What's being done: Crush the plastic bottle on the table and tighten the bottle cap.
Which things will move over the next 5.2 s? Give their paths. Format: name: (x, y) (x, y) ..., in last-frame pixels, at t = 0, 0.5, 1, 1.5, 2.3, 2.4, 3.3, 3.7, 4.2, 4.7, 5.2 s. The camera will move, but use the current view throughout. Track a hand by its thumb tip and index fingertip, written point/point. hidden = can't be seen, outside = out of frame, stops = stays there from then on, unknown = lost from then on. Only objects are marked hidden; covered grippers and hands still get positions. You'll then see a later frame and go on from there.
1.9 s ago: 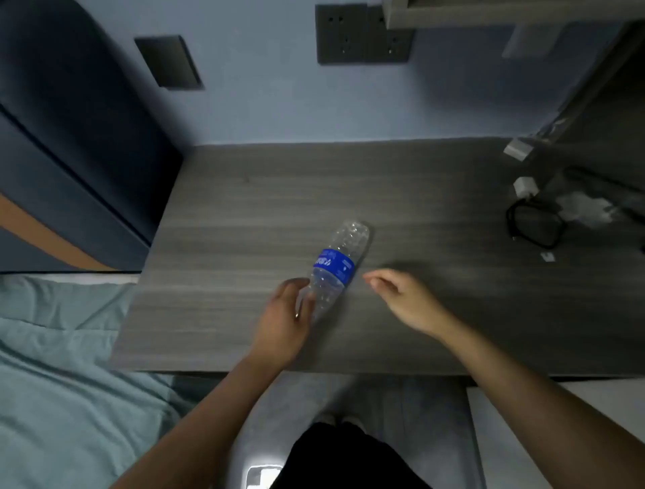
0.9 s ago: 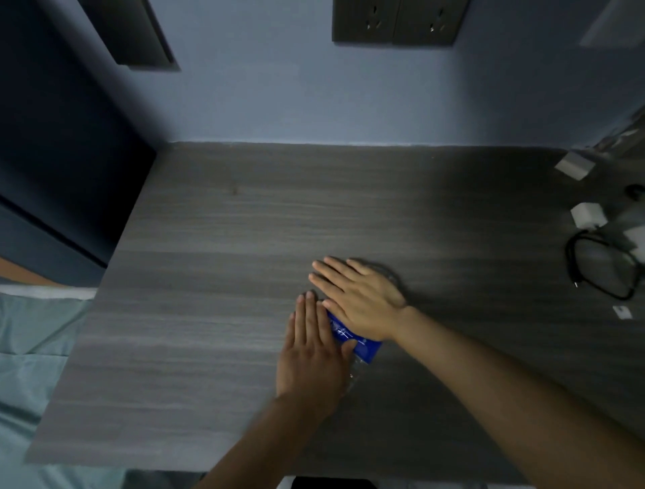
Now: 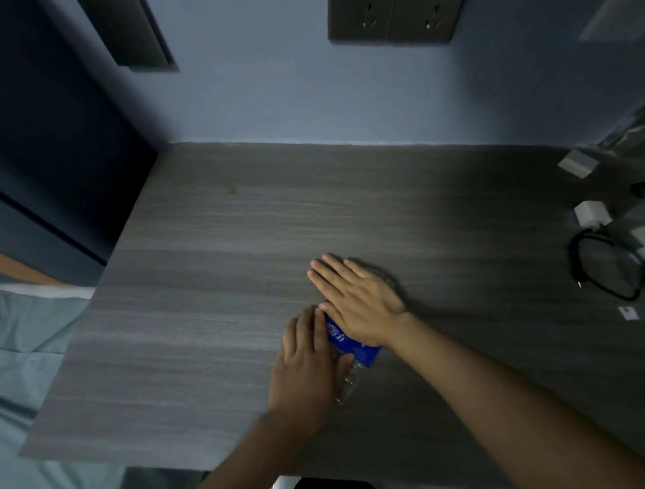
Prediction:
clear plastic bottle with blue label: (354, 345) (348, 347) (336, 339) (321, 303) (293, 294) (289, 293) (271, 305) (265, 312) (264, 319) (270, 320) (273, 328)
white bottle cap: (450, 372) (450, 372) (450, 372) (443, 362) (386, 387) (384, 386) (386, 387) (380, 388) (378, 391) (369, 420) (369, 421)
left hand: (352, 348)/(320, 304) (335, 354)/(331, 356) (331, 356)/(333, 356) (328, 324)/(334, 326) (318, 323)/(316, 312) (315, 322)/(315, 309) (303, 328)/(302, 320) (300, 331)/(297, 321) (299, 338)/(294, 328) (296, 346)/(295, 336) (299, 349)/(301, 344)
right hand: (318, 302)/(310, 263) (322, 303)/(310, 267) (406, 290)/(404, 277) (431, 376)/(433, 356) (365, 404)/(380, 364) (364, 404)/(379, 363) (358, 397)/(387, 387) (355, 400)/(373, 372) (359, 406)/(373, 373) (370, 399)/(364, 415) (374, 401)/(368, 408)

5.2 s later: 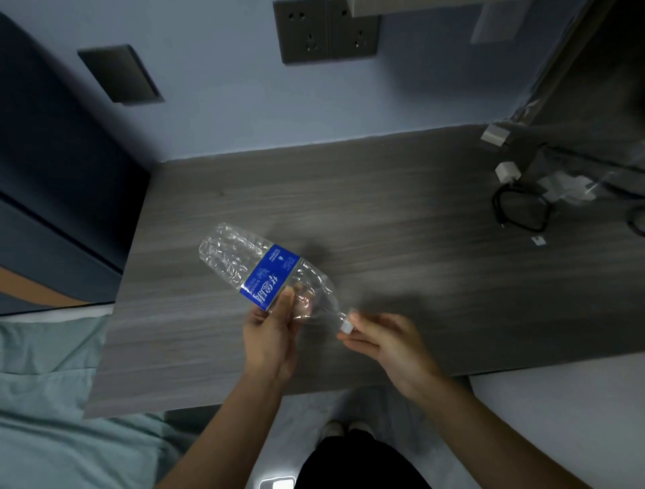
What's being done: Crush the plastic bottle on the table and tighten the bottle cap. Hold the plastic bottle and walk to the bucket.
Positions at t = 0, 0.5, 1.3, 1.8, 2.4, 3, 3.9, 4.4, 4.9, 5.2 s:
clear plastic bottle with blue label: (271, 277) (312, 300) (307, 464) outside outside outside hidden hidden hidden hidden
white bottle cap: (347, 326) (330, 395) outside outside outside outside hidden hidden hidden hidden
left hand: (292, 291)/(292, 285) (311, 324)/(316, 318) (290, 461)/(277, 474) outside outside outside unknown
right hand: (350, 316)/(345, 320) (409, 360)/(396, 355) outside outside outside outside outside unknown

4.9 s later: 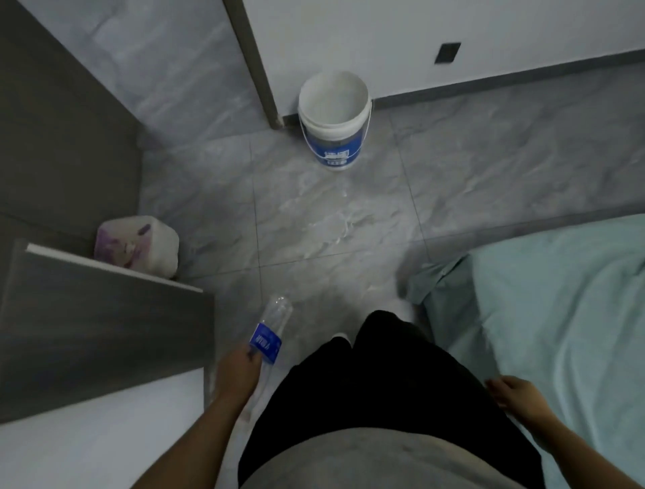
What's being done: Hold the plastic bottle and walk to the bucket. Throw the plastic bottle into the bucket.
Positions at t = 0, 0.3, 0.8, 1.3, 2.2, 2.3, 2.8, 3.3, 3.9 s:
clear plastic bottle with blue label: (266, 344) (283, 240) (286, 166) (302, 79) (325, 98) (328, 104) (336, 131) (336, 144) (336, 136)
left hand: (256, 350)/(257, 365) (275, 246)/(274, 257) (278, 169)/(279, 175) (295, 79)/(294, 86) (320, 98)/(319, 103) (323, 105)/(322, 108) (331, 131)/(331, 137) (331, 146)/(329, 150) (331, 136)/(328, 139)
right hand: (493, 386)/(489, 400) (476, 274)/(471, 285) (449, 133)/(445, 146) (442, 97)/(438, 106) (367, 79)/(369, 84) (366, 83)/(366, 89) stops

